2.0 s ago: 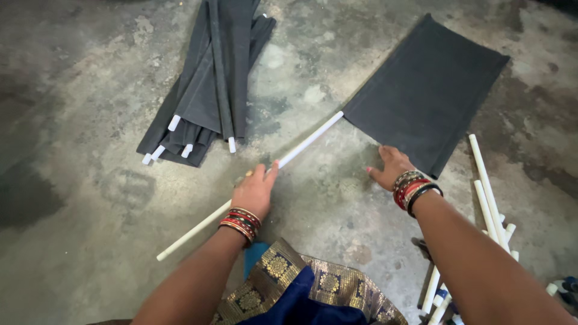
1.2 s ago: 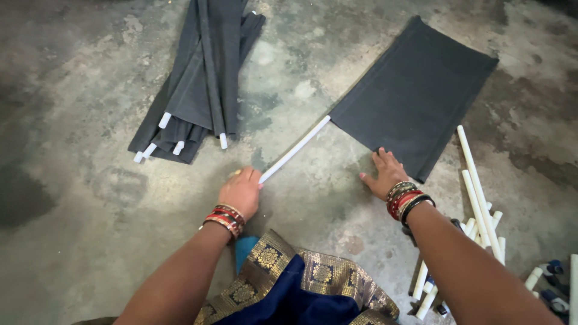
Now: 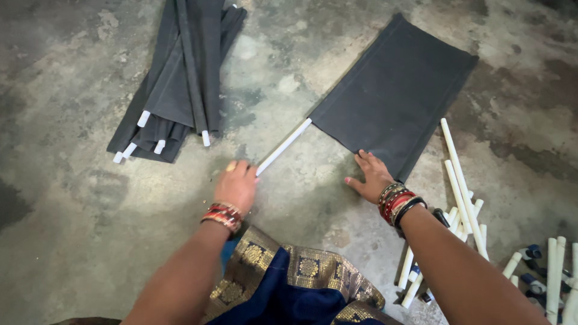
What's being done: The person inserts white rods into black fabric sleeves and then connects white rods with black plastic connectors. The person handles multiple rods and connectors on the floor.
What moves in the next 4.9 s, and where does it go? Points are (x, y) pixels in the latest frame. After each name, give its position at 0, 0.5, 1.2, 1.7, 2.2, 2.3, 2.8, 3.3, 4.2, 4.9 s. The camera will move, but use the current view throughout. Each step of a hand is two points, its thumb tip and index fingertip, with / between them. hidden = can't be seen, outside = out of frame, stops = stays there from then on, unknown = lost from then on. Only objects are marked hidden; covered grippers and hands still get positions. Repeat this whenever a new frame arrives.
long white rod: (284, 146) (295, 134) (299, 125) stops
long white rod: (465, 191) (465, 191) (465, 191) (464, 196) (473, 173) (472, 147) (419, 127) (285, 169) (255, 184) (268, 190)
left hand: (256, 180)/(255, 172) (278, 148)/(281, 142) (318, 162)/(324, 151) (329, 173)/(338, 162) (335, 171)/(340, 164) (346, 171)/(349, 160) (368, 157)/(380, 141) (265, 174)/(270, 166) (269, 189)/(295, 173) (278, 193)/(306, 175)
right hand: (347, 180)/(358, 155) (347, 184)/(358, 157) (429, 177)/(440, 168) (476, 209)/(476, 201) (472, 189)/(476, 184) (467, 168)/(468, 163) (413, 135)/(411, 130) (420, 167)/(418, 161) (399, 178)/(399, 173) (401, 187)/(398, 173)

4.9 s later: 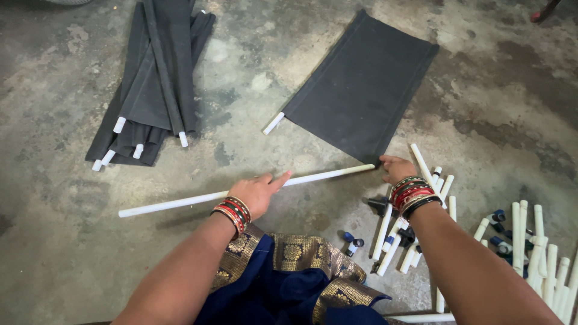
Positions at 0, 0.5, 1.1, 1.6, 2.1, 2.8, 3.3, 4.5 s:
black fabric sleeve panel: (362, 88) (362, 86) (365, 81) (362, 80) (366, 80) (364, 81) (377, 69) (356, 80)
long white rod: (248, 190) (251, 197) (259, 201) (263, 204) (277, 197) (285, 198) (313, 175) (305, 165)
left hand: (263, 193)/(290, 173) (272, 198)/(294, 172) (278, 201)/(304, 175) (285, 199)/(305, 174) (283, 203)/(293, 175) (296, 201)/(298, 176) (319, 180)/(317, 175) (299, 176)/(304, 160)
right hand: (386, 177)/(383, 163) (384, 162)/(380, 157) (381, 163)/(380, 154) (378, 159)/(370, 152) (374, 156)/(368, 142) (374, 157)/(367, 142) (378, 147)/(380, 136) (349, 157)/(342, 141)

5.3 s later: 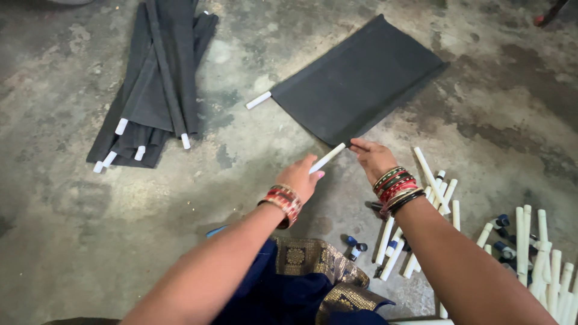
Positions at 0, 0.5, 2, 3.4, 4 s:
black fabric sleeve panel: (358, 81) (353, 82) (365, 97) (368, 107) (367, 102)
long white rod: (258, 100) (258, 100) (295, 131) (304, 135) (301, 135)
long white rod: (316, 167) (332, 155) (393, 169) (415, 121) (415, 115)
left hand: (323, 170)/(314, 158) (331, 161)/(326, 149) (288, 144)/(287, 126) (299, 132)/(293, 121) (294, 134)/(295, 126)
right hand: (360, 158)/(352, 142) (356, 159)/(350, 145) (382, 171)/(390, 170) (406, 181)/(400, 182) (407, 176)/(402, 176)

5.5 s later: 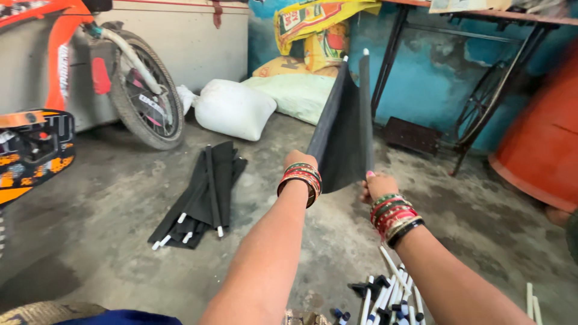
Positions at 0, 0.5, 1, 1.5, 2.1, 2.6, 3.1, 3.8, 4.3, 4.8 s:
black fabric sleeve panel: (343, 131) (307, 120) (248, 163) (242, 174) (249, 166) stops
long white rod: (325, 117) (292, 111) (229, 154) (220, 171) (228, 165) stops
long white rod: (367, 116) (319, 106) (262, 148) (251, 169) (254, 165) stops
black plastic connector: (358, 289) (358, 289) (358, 289) (358, 289) (358, 289) (358, 289) (378, 284) (407, 278) (399, 270) (397, 268)
left hand: (306, 160)/(307, 162) (273, 159)/(271, 162) (216, 199)/(214, 199) (208, 213)/(203, 211) (253, 193)/(240, 186) (375, 204)/(365, 188) (455, 250)/(457, 238) (405, 290)/(409, 272) (385, 285)/(400, 278) (399, 288)/(400, 286)
right hand: (370, 173)/(368, 177) (328, 171)/(324, 178) (277, 196)/(276, 200) (259, 204)/(262, 204) (304, 201)/(302, 196) (431, 229)/(427, 224) (527, 290)/(516, 282) (449, 317)/(454, 303) (444, 319)/(448, 296) outside/(462, 306)

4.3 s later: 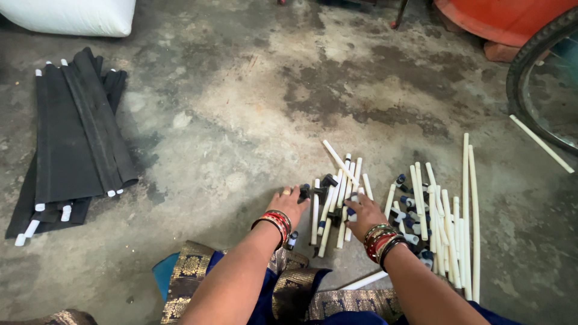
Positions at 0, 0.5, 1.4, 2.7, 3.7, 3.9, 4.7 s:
black plastic connector: (304, 192) (303, 191) (288, 192) (309, 185) (313, 187) (316, 189) (309, 182)
left hand: (292, 216)/(306, 201) (306, 212)/(308, 208) (284, 205)/(294, 199) (299, 192)/(302, 176) (299, 191)/(303, 177) (299, 193)/(304, 177) (308, 195)/(307, 181)
right hand: (348, 224)/(349, 202) (357, 225)/(361, 204) (324, 234)/(324, 216) (319, 195)/(320, 185) (322, 190)/(320, 183) (322, 190)/(320, 182) (317, 194)/(317, 187)

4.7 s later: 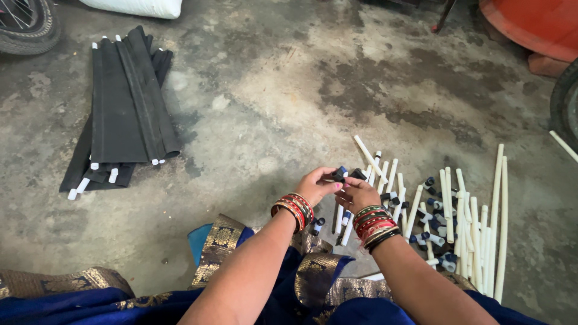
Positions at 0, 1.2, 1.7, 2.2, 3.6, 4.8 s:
black plastic connector: (338, 174) (311, 179) (313, 170) (316, 165) (298, 136) (296, 126)
short white rod: (340, 213) (363, 162) (364, 159) (365, 156) (342, 151) (336, 147)
left hand: (337, 186)/(336, 173) (313, 185)/(316, 171) (314, 175)/(319, 161) (314, 169)/(323, 154) (307, 137)/(310, 135) (304, 124)/(305, 125)
right hand: (346, 187)/(345, 180) (349, 166)/(350, 163) (351, 162)/(351, 159) (351, 158)/(350, 156) (354, 149)/(352, 160) (344, 153)/(341, 153)

